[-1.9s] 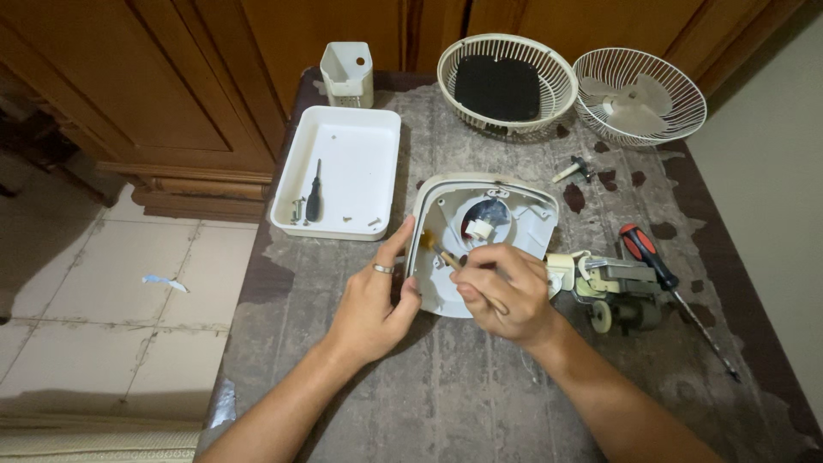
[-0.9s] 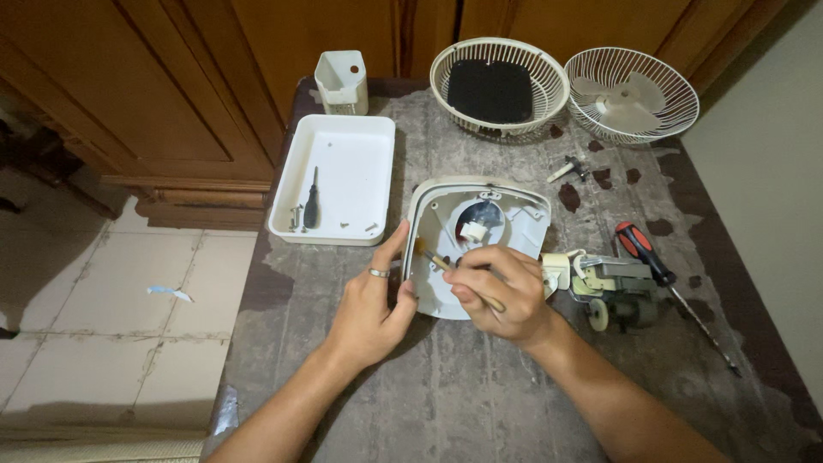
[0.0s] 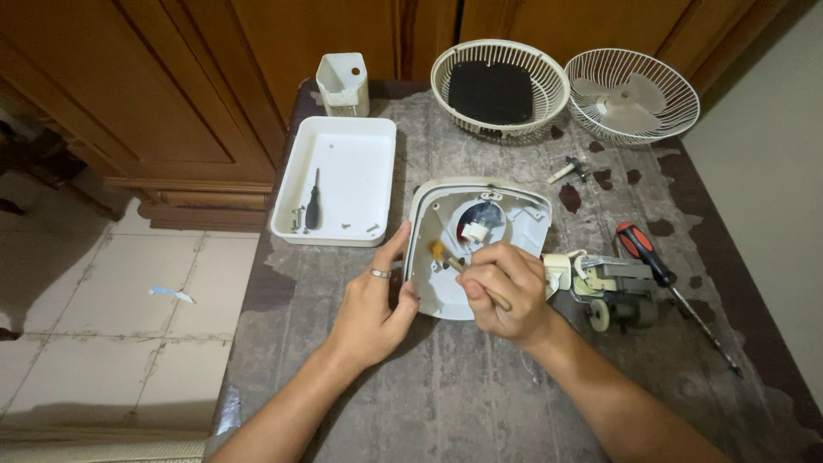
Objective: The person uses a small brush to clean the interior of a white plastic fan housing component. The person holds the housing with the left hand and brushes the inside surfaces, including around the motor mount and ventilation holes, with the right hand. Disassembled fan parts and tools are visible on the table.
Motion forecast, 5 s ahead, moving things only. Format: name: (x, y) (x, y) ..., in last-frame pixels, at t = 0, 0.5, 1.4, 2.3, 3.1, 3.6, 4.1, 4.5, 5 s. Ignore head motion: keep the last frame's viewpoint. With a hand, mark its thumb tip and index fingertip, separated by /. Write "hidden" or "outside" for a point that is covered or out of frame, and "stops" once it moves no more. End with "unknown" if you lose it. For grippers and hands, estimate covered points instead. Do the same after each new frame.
right hand: (460, 279)/(464, 276) (450, 289)/(455, 273) (444, 290)/(454, 274) (449, 294)/(452, 273) (462, 280)/(469, 273) (464, 288)/(471, 278) (456, 297)/(465, 286) (454, 298)/(457, 284) (450, 298)/(454, 278)

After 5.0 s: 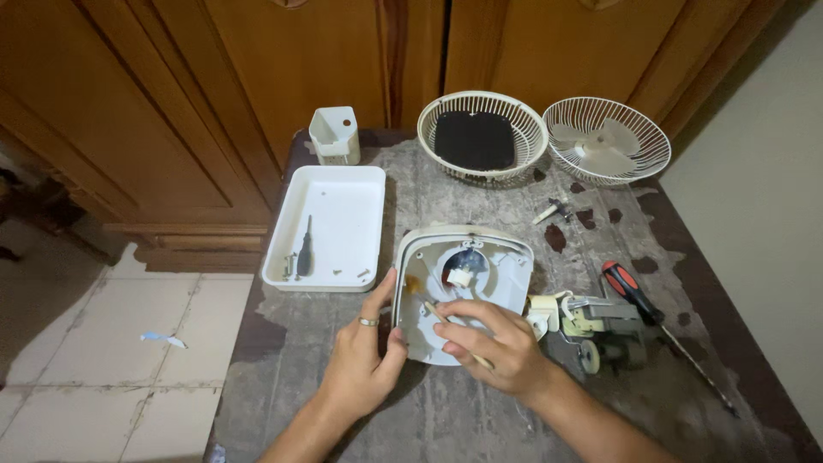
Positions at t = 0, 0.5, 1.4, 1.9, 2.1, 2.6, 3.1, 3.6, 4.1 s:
right hand: (440, 348)/(443, 327) (443, 342)/(443, 321) (454, 334)/(450, 324) (462, 330)/(457, 323) (451, 338)/(449, 324) stops

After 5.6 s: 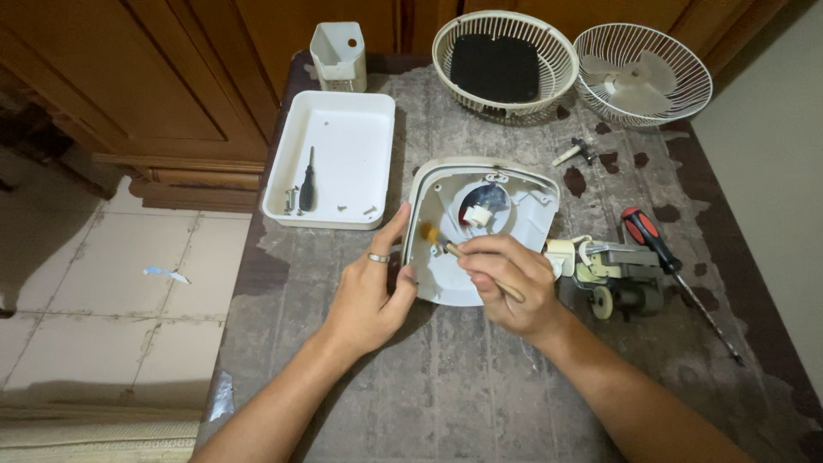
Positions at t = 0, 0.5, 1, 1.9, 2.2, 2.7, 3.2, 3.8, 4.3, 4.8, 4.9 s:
small wooden-handled brush: (472, 262) (480, 276) (481, 258) (463, 246) (463, 244) (464, 245) (462, 261) (466, 268) (467, 274) (486, 238) (477, 246)
left hand: (404, 272)/(398, 204) (406, 271)/(400, 205) (406, 269)/(398, 202) (407, 268)/(399, 200) (404, 268)/(396, 201) (406, 269)/(400, 199) (404, 268)/(398, 199) (405, 269)/(399, 200) (404, 272)/(397, 203) (410, 296)/(402, 206) (409, 298)/(397, 204)
right hand: (469, 272)/(466, 262) (481, 269)/(473, 270) (482, 275)/(472, 256) (452, 269)/(449, 249) (454, 265)/(450, 239) (457, 263)/(454, 238) (457, 269)/(451, 250) (464, 272)/(455, 261) (465, 270)/(456, 268) (473, 248)/(474, 228) (458, 253)/(460, 232)

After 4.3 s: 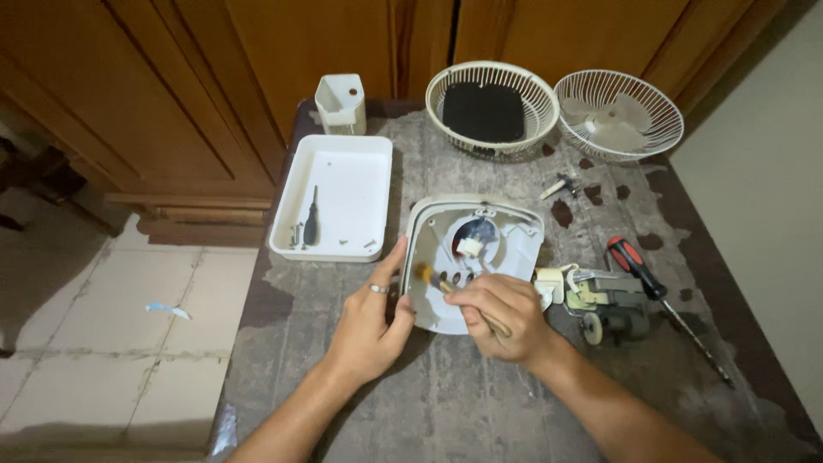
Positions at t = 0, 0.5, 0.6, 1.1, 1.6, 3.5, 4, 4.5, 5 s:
white plastic fan housing: (472, 264) (470, 274) (467, 274) (458, 274) (456, 275) (457, 283) (457, 283) (455, 278) (455, 271)
small wooden-handled brush: (463, 302) (478, 268) (470, 275) (456, 281) (452, 283) (451, 294) (455, 296) (449, 287) (447, 287)
left hand: (403, 302)/(396, 238) (409, 325)/(401, 240) (408, 327)/(396, 238) (410, 299)/(383, 236) (404, 303)/(379, 237) outside (413, 263)/(406, 240) (401, 277)/(387, 230) (403, 267)/(387, 230)
right hand: (460, 299)/(452, 297) (466, 278)/(467, 259) (453, 282)/(454, 263) (442, 294)/(441, 275) (444, 299)/(444, 280) (447, 302)/(443, 291) (448, 302)/(446, 291) (439, 297)/(437, 280) (437, 295)/(437, 280)

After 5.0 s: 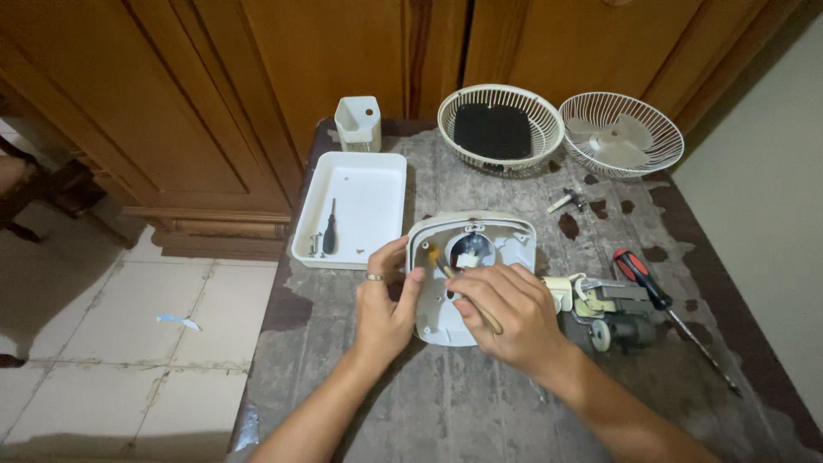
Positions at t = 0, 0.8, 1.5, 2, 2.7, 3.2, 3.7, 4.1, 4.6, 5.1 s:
small wooden-handled brush: (464, 291) (468, 278) (470, 286) (471, 284) (474, 272) (476, 271) (475, 275) (471, 273) (469, 275) (467, 279)
right hand: (455, 298)/(454, 284) (457, 291)/(461, 275) (458, 288)/(459, 276) (458, 287)/(461, 275) (460, 289)/(459, 258) (463, 287)/(462, 265) (455, 297)/(453, 275) stops

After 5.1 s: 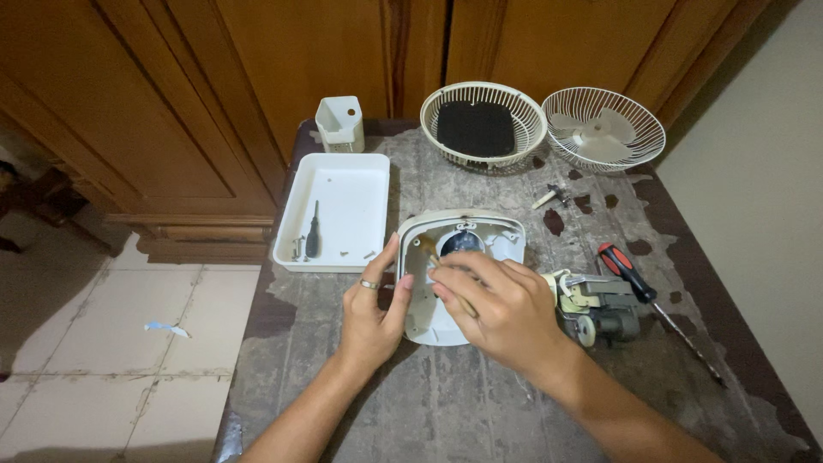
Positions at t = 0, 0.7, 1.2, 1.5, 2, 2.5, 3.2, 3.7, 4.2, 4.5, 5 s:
small wooden-handled brush: (449, 278) (453, 274) (454, 278) (451, 275) (456, 276) (458, 280) (466, 281) (464, 273) (466, 275) (465, 274) (466, 282)
right hand: (435, 289)/(435, 273) (439, 279)/(438, 268) (438, 283)/(437, 271) (439, 283)/(438, 270) (438, 286)/(437, 268) (444, 285)/(442, 263) (461, 294)/(452, 268) (455, 285)/(449, 266) (463, 289)/(454, 269) (461, 296)/(450, 264) (454, 288)/(451, 275)

